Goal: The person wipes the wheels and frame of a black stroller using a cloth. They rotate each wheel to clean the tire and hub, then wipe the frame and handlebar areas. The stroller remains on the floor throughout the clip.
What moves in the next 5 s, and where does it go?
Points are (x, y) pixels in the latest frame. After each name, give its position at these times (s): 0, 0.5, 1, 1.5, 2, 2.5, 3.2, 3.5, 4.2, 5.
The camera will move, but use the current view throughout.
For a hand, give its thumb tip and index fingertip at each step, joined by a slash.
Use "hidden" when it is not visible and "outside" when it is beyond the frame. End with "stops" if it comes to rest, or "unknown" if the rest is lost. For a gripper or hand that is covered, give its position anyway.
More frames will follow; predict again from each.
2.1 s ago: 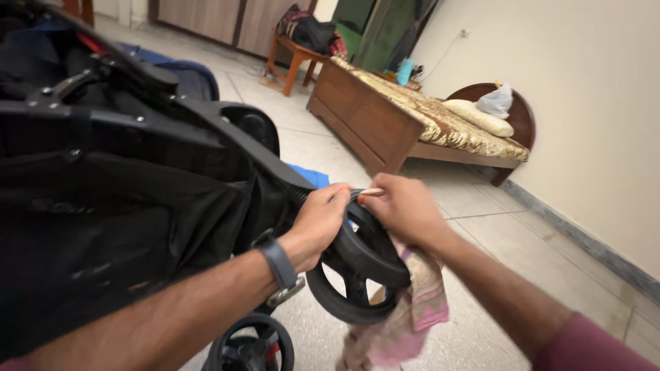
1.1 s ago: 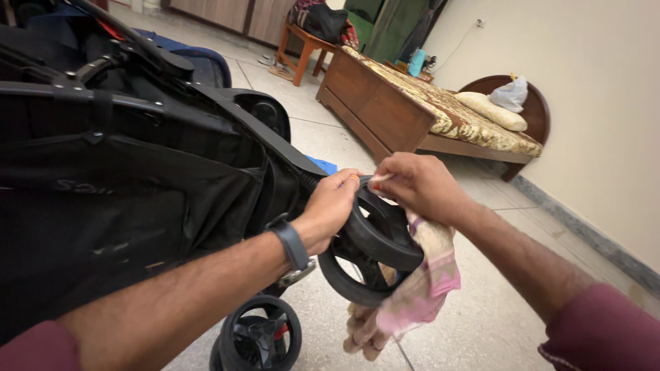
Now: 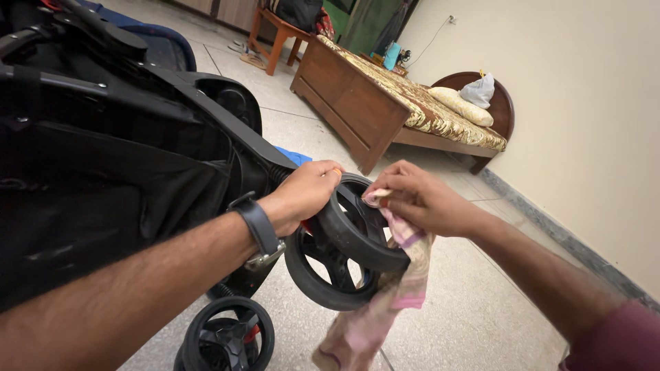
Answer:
pink and beige cloth: (397, 278) (403, 289) outside outside outside outside (385, 349) (387, 342) (401, 319) (402, 275)
black double stroller wheel: (345, 239) (343, 250) (315, 249) (306, 260) (296, 250) (323, 263) (319, 259) (313, 260) (318, 262) (321, 263)
left hand: (336, 175)/(350, 180) (368, 169)/(358, 186) (396, 300)/(371, 224) (298, 303)/(317, 229) (272, 290)/(309, 245) outside/(277, 358) (403, 303)/(391, 275) (405, 301)/(400, 281) (404, 298)/(404, 280) (405, 301)/(397, 278)
right hand: (382, 203)/(368, 189) (397, 234)/(389, 250) (379, 302)/(362, 301) (327, 346)/(319, 315) (275, 357)/(266, 336) (375, 286)/(367, 279) (379, 270)/(378, 261) (377, 267)/(375, 252) (376, 252)/(388, 242) (378, 247)/(379, 230)

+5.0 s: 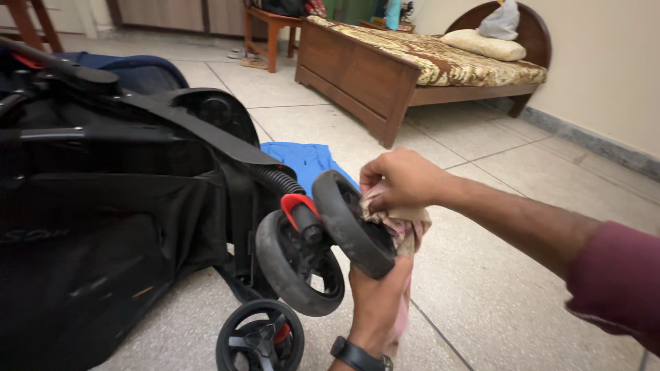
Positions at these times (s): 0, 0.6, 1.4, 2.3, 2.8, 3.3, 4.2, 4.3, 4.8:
pink and beige cloth: (404, 232) (399, 225) (402, 211) (411, 260) (405, 270) (416, 249) (402, 299) (410, 309) (409, 298)
black double stroller wheel: (328, 239) (330, 240) (347, 227) (355, 221) (353, 220) (359, 225) (331, 230) (332, 239) (330, 249)
left hand: (404, 256)/(394, 235) (398, 252)/(401, 250) (385, 240)/(402, 225) (340, 208)/(386, 213) (342, 203)/(377, 219) (327, 189)/(342, 211) (397, 220)/(341, 197) (396, 228)/(338, 195) (366, 194)/(351, 221)
right hand: (373, 210)/(372, 193) (355, 199)/(361, 185) (344, 182)/(341, 178) (381, 204)/(367, 189) (376, 219)/(372, 199) (397, 165)/(396, 169) (403, 237)/(401, 230) (401, 247)/(398, 237) (393, 246)/(388, 227)

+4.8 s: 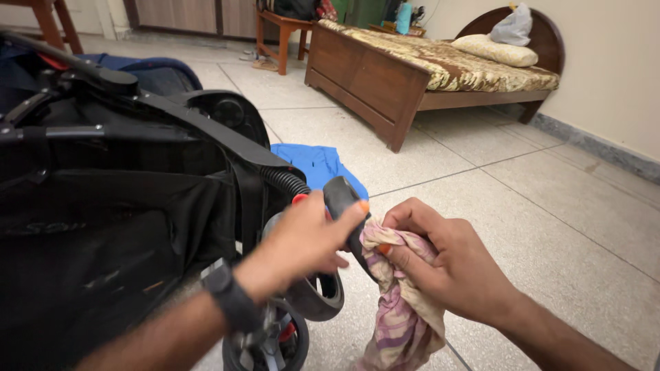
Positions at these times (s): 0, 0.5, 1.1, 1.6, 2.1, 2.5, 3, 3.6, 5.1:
pink and beige cloth: (402, 299) (419, 234) (410, 204) (406, 202) (401, 211) (409, 212) (399, 230) (386, 217) (416, 246)
black double stroller wheel: (328, 245) (344, 211) (335, 210) (330, 202) (328, 204) (338, 203) (335, 204) (335, 208) (330, 207)
left hand: (364, 193)/(349, 219) (314, 193)/(323, 191) (308, 193)/(313, 180) (306, 191)/(308, 183) (313, 191)/(310, 179) (318, 189)/(320, 181) (318, 186)/(316, 179) (321, 188)/(329, 174) (316, 186)/(323, 175)
right hand: (389, 246)/(385, 226) (427, 140)/(421, 140) (369, 181)/(365, 172) (365, 171)/(375, 158) (355, 151)/(367, 145) (360, 179)/(358, 176) (362, 163)/(366, 156) (341, 162)/(323, 164) (391, 199)/(384, 187)

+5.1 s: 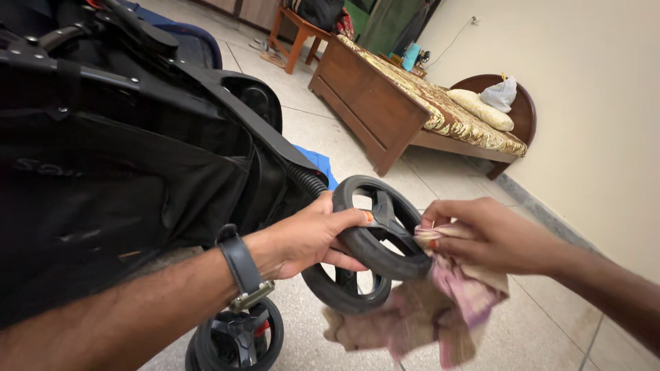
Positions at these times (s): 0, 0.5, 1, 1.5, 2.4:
pink and beige cloth: (443, 299) (399, 306) (401, 299) (403, 320) outside
black double stroller wheel: (371, 240) (357, 247) (352, 255) (363, 249) (327, 244)
left hand: (368, 218)/(368, 207) (351, 185)/(358, 207) (343, 162)/(380, 208) (386, 210)/(377, 221) (255, 287)/(256, 312)
right hand: (429, 248)/(421, 234) (385, 243)/(374, 221) (368, 212)/(370, 193) (428, 242)/(427, 234) (339, 309)/(320, 304)

